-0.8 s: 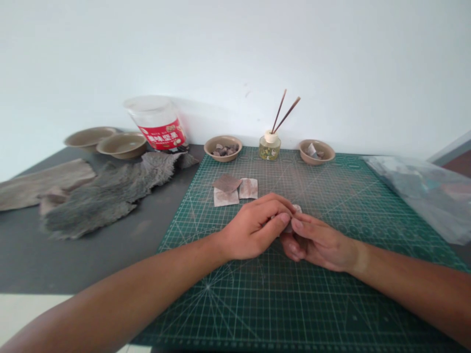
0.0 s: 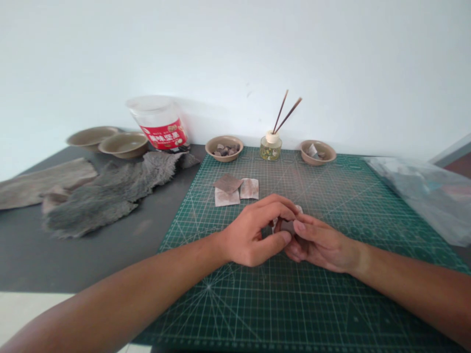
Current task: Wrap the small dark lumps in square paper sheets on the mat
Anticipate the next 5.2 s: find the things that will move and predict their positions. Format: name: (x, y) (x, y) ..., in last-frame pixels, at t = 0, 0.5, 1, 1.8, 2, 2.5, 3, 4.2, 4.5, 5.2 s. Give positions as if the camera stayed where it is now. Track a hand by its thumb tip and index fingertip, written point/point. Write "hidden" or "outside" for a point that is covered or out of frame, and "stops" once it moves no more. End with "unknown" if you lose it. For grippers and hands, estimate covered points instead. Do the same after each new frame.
small dark lump: (288, 227) (287, 227) (292, 233) (287, 237) (288, 233) (288, 236) (287, 224) (298, 208) (292, 209) (309, 226)
left hand: (290, 239)/(301, 227) (296, 244)/(302, 228) (295, 234)/(297, 236) (283, 232)/(293, 239) (283, 233)/(291, 238) (291, 229)/(290, 240) (284, 200)/(290, 201) (294, 216)/(291, 207) (291, 214)/(295, 205) (299, 238)/(305, 214)
right hand: (295, 223)/(285, 237) (295, 225)/(281, 236) (296, 234)/(292, 241) (296, 239)/(287, 244) (296, 231)/(288, 243) (294, 235)/(288, 241) (295, 224)/(282, 224) (305, 212)/(304, 197) (302, 220)/(303, 204) (304, 229)/(312, 222)

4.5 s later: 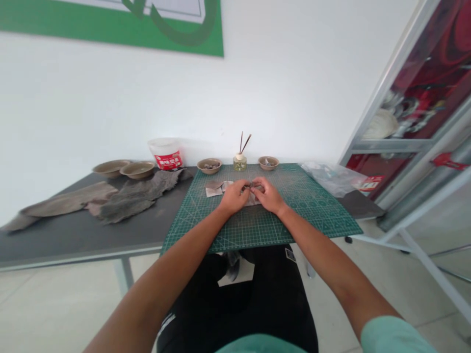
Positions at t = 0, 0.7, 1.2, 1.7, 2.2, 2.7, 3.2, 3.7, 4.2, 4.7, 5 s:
small dark lump: (249, 186) (257, 192) (255, 190) (255, 192) (256, 193) (251, 194) (248, 196) (247, 196) (248, 199) (246, 201) (249, 197)
left hand: (248, 188)/(251, 186) (252, 198)/(255, 188) (253, 197)/(256, 189) (254, 197)/(254, 190) (248, 202)/(250, 196) (250, 205)/(249, 196) (246, 204)/(248, 199) (241, 205)/(246, 195) (241, 206)/(242, 197) stops
right hand: (253, 189)/(253, 183) (254, 193)/(259, 190) (254, 194)/(258, 192) (256, 195)/(254, 189) (255, 195)/(256, 193) (253, 199)/(251, 198) (251, 200)/(251, 202) stops

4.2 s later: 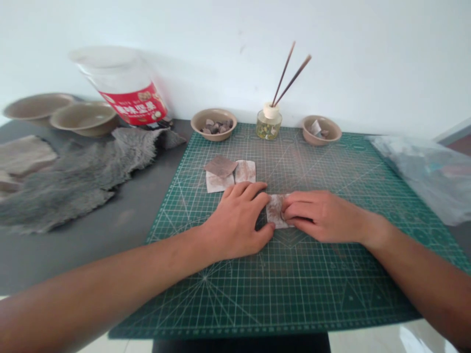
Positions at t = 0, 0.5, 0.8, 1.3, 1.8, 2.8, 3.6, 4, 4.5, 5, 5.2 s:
small dark lump: (285, 214) (280, 216) (287, 207) (286, 208) (277, 205) (280, 201) (283, 216) (279, 214) (288, 207) (275, 209) (283, 215)
right hand: (288, 225)/(283, 226) (283, 220)/(283, 221) (288, 217)/(287, 219) (289, 216)/(288, 216) (283, 211)/(278, 210) (286, 210)/(282, 211) (286, 221)/(287, 225) (287, 215)/(285, 219) (289, 217)/(290, 220) (284, 214)/(282, 217) (285, 218)/(285, 221)

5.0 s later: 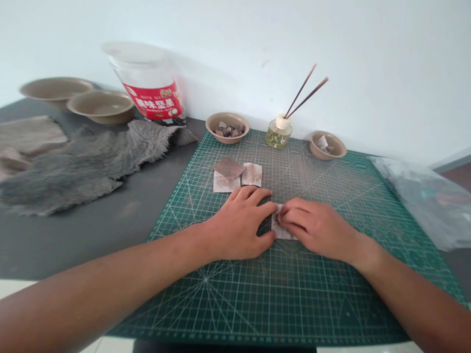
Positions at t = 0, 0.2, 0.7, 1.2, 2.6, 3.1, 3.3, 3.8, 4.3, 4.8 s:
small dark lump: (281, 217) (289, 224) (287, 213) (285, 225) (283, 226) (291, 206) (280, 223) (291, 205) (285, 225) (291, 207)
right hand: (289, 223)/(287, 226) (290, 226)/(290, 230) (292, 222)/(291, 226) (287, 228)/(287, 232) (289, 226)/(289, 231) (292, 215)/(292, 218) (287, 227)/(285, 229) (293, 217)/(293, 220) (291, 228)/(291, 231) (292, 219)/(292, 222)

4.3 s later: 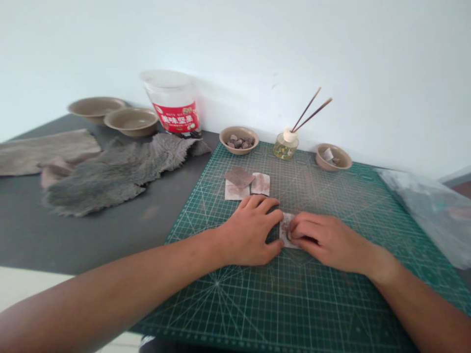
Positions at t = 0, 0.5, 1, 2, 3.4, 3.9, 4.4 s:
small dark lump: (291, 232) (296, 215) (288, 230) (286, 222) (295, 211) (299, 230) (286, 223)
right hand: (297, 235)/(297, 239) (298, 226)/(297, 229) (295, 233)/(294, 236) (295, 228)/(290, 229) (299, 220)/(297, 223) (298, 235)/(301, 239) (295, 228)/(292, 230)

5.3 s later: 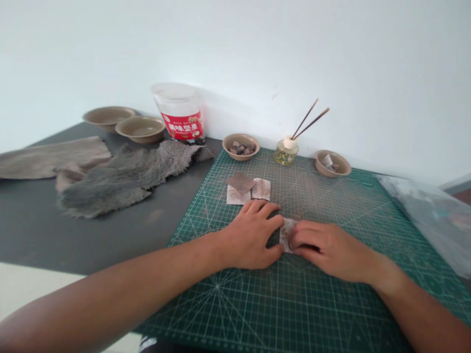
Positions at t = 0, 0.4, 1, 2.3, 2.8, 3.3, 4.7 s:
small dark lump: (291, 240) (284, 228) (292, 240) (289, 238) (296, 218) (285, 229) (303, 226)
right hand: (296, 242)/(295, 249) (293, 231)/(290, 236) (295, 244)/(298, 250) (294, 239)/(296, 245) (296, 230)/(298, 235) (294, 234)/(294, 237) (300, 235)/(293, 222)

